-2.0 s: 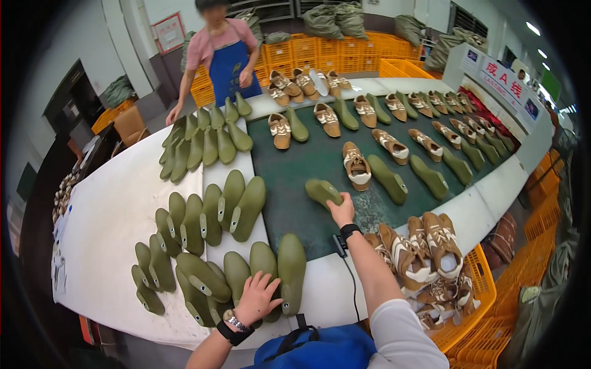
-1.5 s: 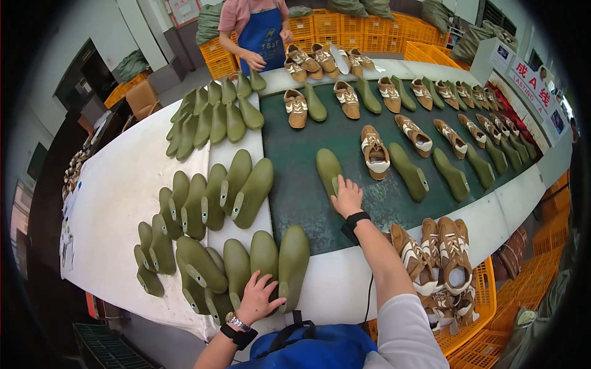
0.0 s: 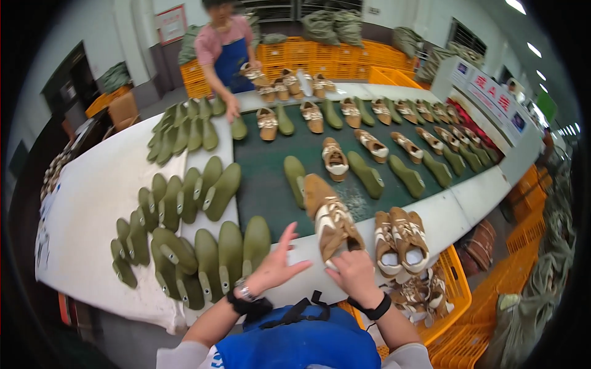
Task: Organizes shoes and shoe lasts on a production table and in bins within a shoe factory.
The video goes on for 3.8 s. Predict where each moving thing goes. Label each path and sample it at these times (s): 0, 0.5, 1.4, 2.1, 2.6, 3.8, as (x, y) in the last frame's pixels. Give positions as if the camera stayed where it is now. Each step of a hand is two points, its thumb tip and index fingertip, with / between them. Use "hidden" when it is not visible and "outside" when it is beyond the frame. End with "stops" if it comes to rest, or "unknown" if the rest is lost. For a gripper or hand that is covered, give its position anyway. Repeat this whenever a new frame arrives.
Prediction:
brown and white sneaker: (331, 220) (288, 232) (279, 229) (279, 190) (283, 172) (288, 165)
green shoe last: (257, 244) (257, 244) (257, 244) (257, 244) (257, 244) (257, 217)
green shoe last: (231, 255) (231, 255) (231, 255) (231, 255) (231, 255) (244, 259)
left hand: (310, 265)/(294, 227) (295, 265)/(274, 223) (265, 252)/(252, 219) (258, 250)/(250, 220) (246, 278)/(234, 260) (259, 283)/(252, 268)
right hand: (329, 272)/(336, 266) (311, 255)/(310, 238) (278, 288)/(281, 272) (291, 227)/(290, 215) (289, 186)/(290, 180) (259, 230)/(257, 216)

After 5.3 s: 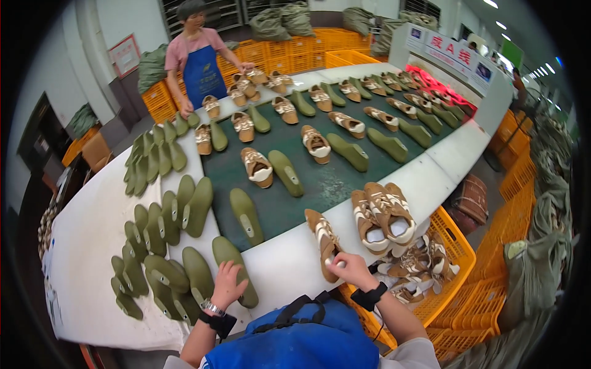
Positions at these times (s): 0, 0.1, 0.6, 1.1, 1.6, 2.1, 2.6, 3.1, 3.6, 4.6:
brown and white sneaker: (324, 243) (303, 256) (283, 264) (261, 227) (259, 225) (276, 245) (270, 252) (269, 251) (269, 248) (229, 184)
left hand: (244, 284)/(240, 267) (249, 266)/(237, 247) (236, 236)/(248, 242) (278, 254)/(260, 231) (264, 252)/(253, 227) (283, 261)/(276, 245) (270, 258)/(255, 243) (275, 263)/(266, 249) (273, 262)/(277, 249) (246, 276)/(240, 259)
right hand: (331, 265)/(336, 265) (339, 249)/(339, 258) (339, 241)/(325, 246) (274, 281)/(272, 270) (283, 245)/(279, 233) (286, 260)/(277, 246) (290, 262)/(278, 251) (293, 261)/(281, 261) (288, 257)/(280, 254) (242, 202)/(238, 196)

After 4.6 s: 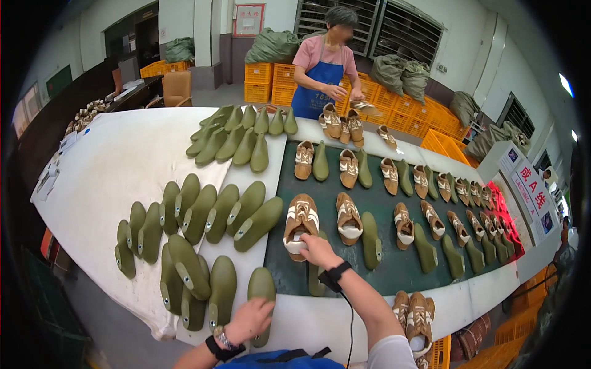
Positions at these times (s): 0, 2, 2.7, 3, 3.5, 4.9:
brown and white sneaker: (301, 226) (312, 220) stops
right hand: (302, 249)/(302, 241) (342, 347)/(346, 335) stops

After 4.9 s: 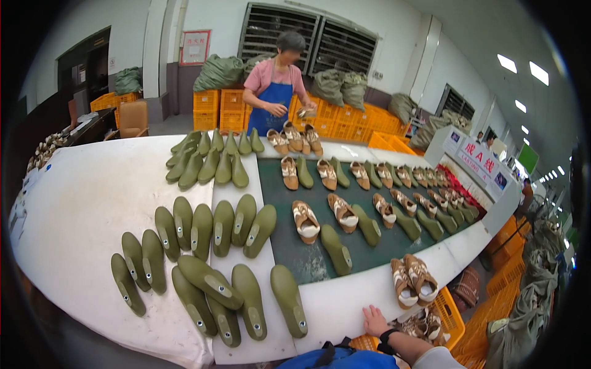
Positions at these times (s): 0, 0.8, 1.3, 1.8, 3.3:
brown and white sneaker: hidden (419, 304) (419, 304) (411, 316) (384, 286)
right hand: (364, 322)/(364, 309) (387, 324)/(385, 319) (414, 324)/(413, 323) (413, 317)/(414, 319) (429, 336)/(434, 336)

